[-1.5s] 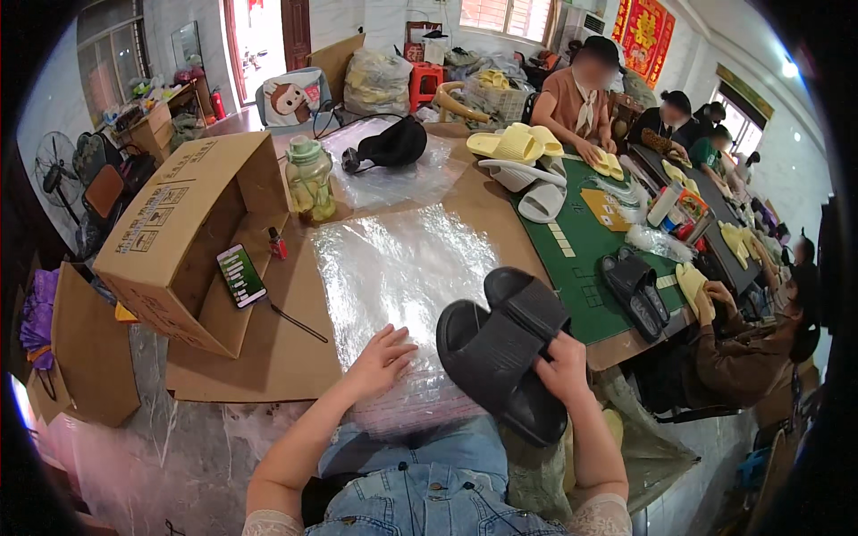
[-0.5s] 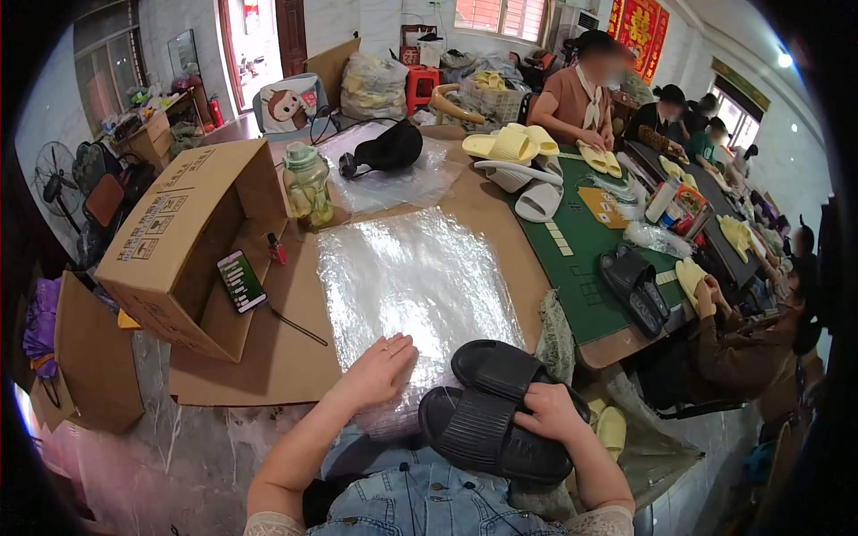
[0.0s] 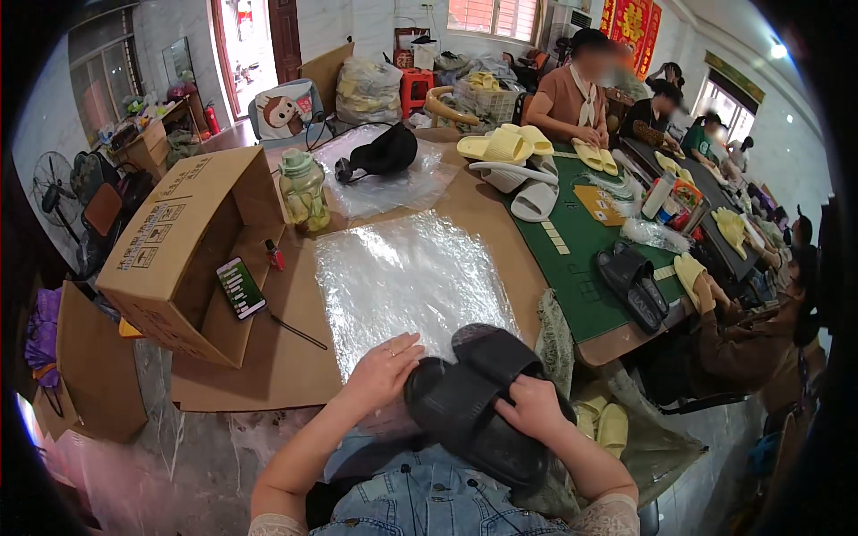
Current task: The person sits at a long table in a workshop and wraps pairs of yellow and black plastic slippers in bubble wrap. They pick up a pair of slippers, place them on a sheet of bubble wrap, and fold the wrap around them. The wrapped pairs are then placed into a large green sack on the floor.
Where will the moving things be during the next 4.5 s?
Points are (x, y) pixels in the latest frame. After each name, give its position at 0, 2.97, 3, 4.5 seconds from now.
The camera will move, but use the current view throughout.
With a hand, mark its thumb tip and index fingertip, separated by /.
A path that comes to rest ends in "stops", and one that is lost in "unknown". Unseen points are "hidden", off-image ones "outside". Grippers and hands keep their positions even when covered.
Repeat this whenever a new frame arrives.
pair of black slippers: (485, 405) (430, 312) stops
left hand: (415, 363)/(422, 348) (383, 326)/(387, 309) stops
right hand: (491, 406)/(511, 402) (428, 323)/(442, 305) stops

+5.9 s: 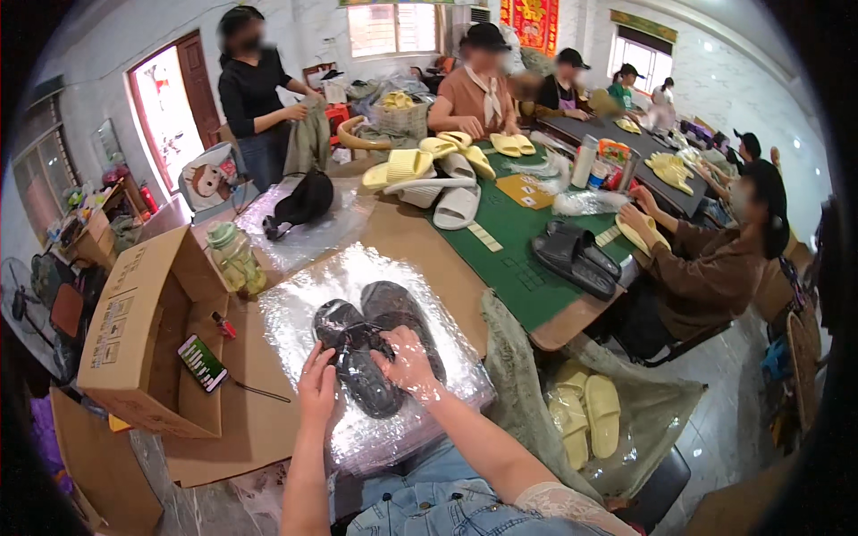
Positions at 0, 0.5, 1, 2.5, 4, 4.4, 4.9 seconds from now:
pair of black slippers: (375, 346) (377, 344) (371, 343) (376, 342) (621, 412) (558, 401) (549, 388)
pair of black slippers: (576, 259) (576, 259) (576, 259) (576, 259) (576, 259) (576, 259) (524, 285)
clear plastic bag: (371, 351) (377, 354) (374, 354) (370, 353) (627, 421) (562, 415) (554, 396)
right hand: (376, 353)/(383, 333) (371, 354)/(381, 333) (366, 353)/(375, 334) (370, 338)/(388, 333) (622, 399)/(632, 396) (544, 380)/(555, 374) (551, 297)/(559, 285)

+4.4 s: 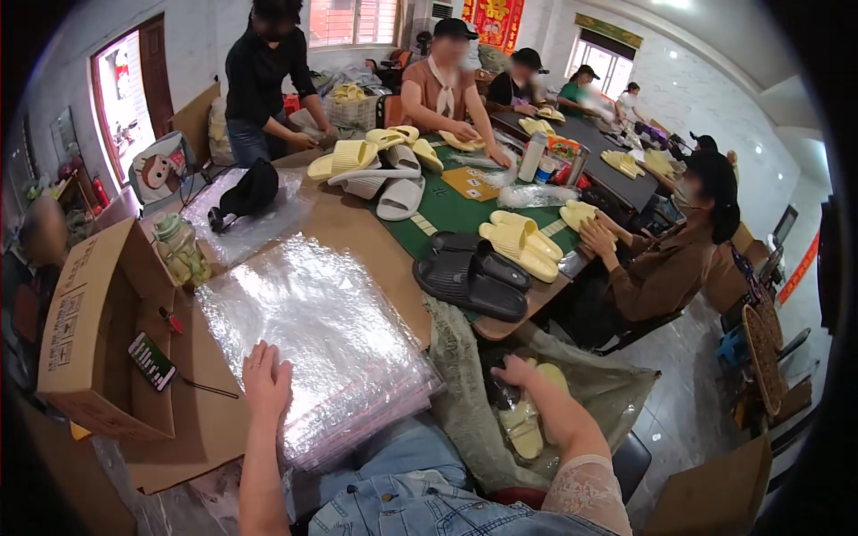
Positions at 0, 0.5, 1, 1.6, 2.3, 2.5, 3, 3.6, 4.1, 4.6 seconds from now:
pair of black slippers: (472, 276) (471, 274) (466, 288) (459, 309) (377, 427) (369, 431) (393, 431) (355, 409) (337, 392) (331, 379)
clear plastic bag: (512, 405) (501, 384) stops
clear plastic bag: (316, 343) (316, 343) (316, 343) (316, 343) (301, 335) (303, 335) (299, 322) (301, 332) (302, 335) (306, 346)
left hand: (285, 366)/(273, 350) (284, 368)/(271, 352) (284, 369)/(275, 354) (328, 402)/(318, 372) (318, 365)/(318, 351) (328, 371)/(325, 353) (325, 376)/(322, 365) (334, 381)/(337, 367) (331, 383)/(335, 368) (353, 401)/(361, 387)
right hand: (491, 370)/(503, 364) (495, 288)/(503, 276) (464, 288)/(474, 282) (462, 296)/(473, 296) (422, 416)/(436, 401) (415, 411)/(433, 398) (467, 401)/(486, 391) (390, 392)/(413, 387) (351, 386)/(368, 380) (353, 378)/(361, 371)

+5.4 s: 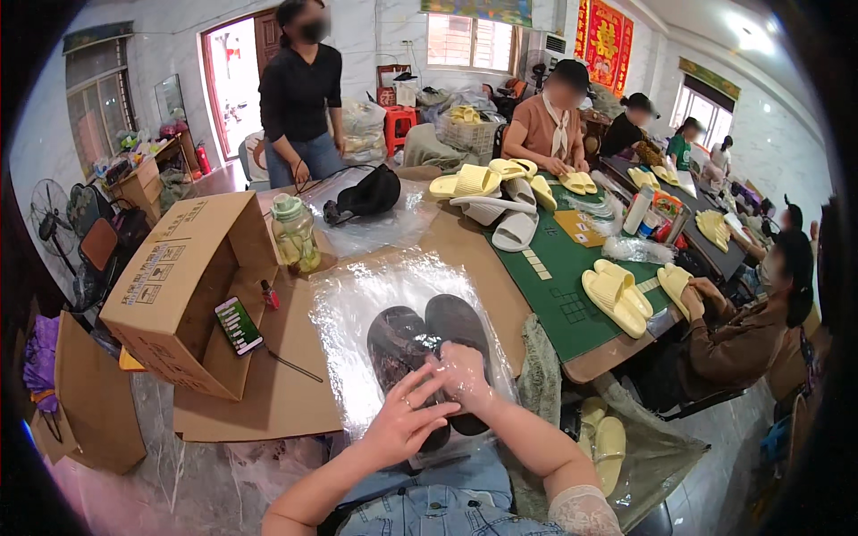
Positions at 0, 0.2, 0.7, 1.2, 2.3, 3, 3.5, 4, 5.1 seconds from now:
left hand: (444, 424)/(458, 407) (440, 433)/(456, 418) (393, 374)/(390, 342) (376, 359)/(371, 336) (374, 360)/(369, 338) (375, 360)/(369, 338) (375, 360)/(370, 338) (377, 360)/(371, 338) (383, 360)/(375, 339)
right hand: (426, 358)/(442, 361) (425, 335)/(440, 339) (420, 366)/(437, 333) (423, 374)/(431, 356) (424, 374)/(431, 359) (426, 373)/(431, 358) (426, 374)/(431, 359) (427, 374)/(431, 359) (421, 341)/(442, 342)

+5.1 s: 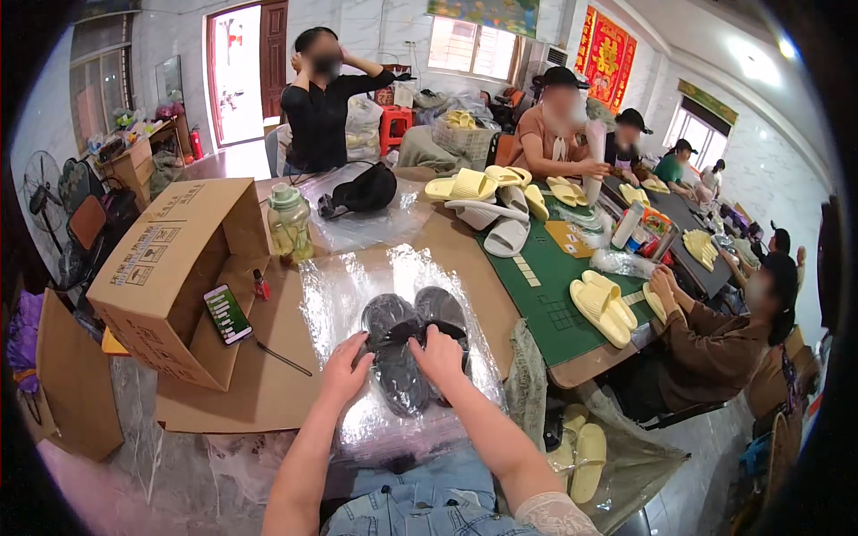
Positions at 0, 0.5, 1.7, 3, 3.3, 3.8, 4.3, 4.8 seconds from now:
pair of black slippers: (416, 348) (473, 385) (564, 465) hidden hidden hidden hidden hidden
pair of yellow slippers: (602, 307) (602, 307) (602, 307) (596, 314) (583, 316) (535, 338) (462, 413) (451, 415)
clear plastic bag: (406, 355) (472, 392) (552, 487) hidden hidden hidden hidden hidden
clear plastic bag: hidden (398, 350) (398, 350) (398, 350) (398, 350) (404, 343) (390, 340) (393, 332)
left hand: (371, 357)/(364, 335) (375, 358)/(368, 341) (357, 362)/(356, 347) (379, 362)/(372, 312) (375, 363)/(375, 312) (386, 379)/(382, 341) (382, 380)/(386, 367) (406, 383)/(414, 366)
right hand: (410, 340)/(430, 342) (484, 382)/(496, 383) (546, 441)/(549, 442) (605, 313)/(614, 305) (589, 311)/(593, 309) (537, 327)/(534, 323) (474, 413)/(470, 399) (459, 413)/(463, 407)

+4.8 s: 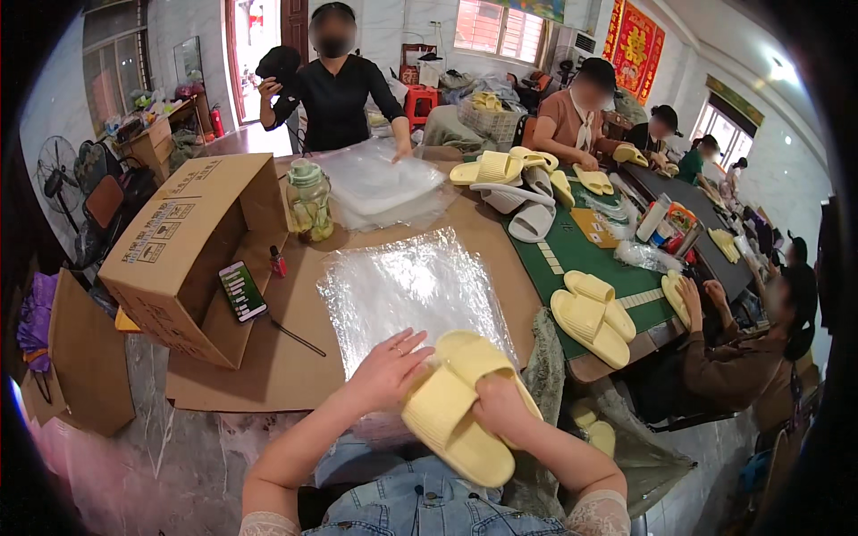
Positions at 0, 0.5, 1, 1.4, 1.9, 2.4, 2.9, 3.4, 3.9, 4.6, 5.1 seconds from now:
pair of yellow slippers: (466, 405) (414, 328) (422, 328) stops
clear plastic bag: (413, 315) (410, 328) (420, 331) stops
left hand: (423, 369)/(432, 351) (430, 395)/(445, 370) (407, 349)/(400, 309) (399, 341)/(391, 304) (395, 341)/(386, 306) stops
right hand: (474, 402)/(479, 396) (423, 331)/(427, 335) (422, 347)/(438, 323) (423, 343)/(440, 324) (421, 343)/(435, 329) stops

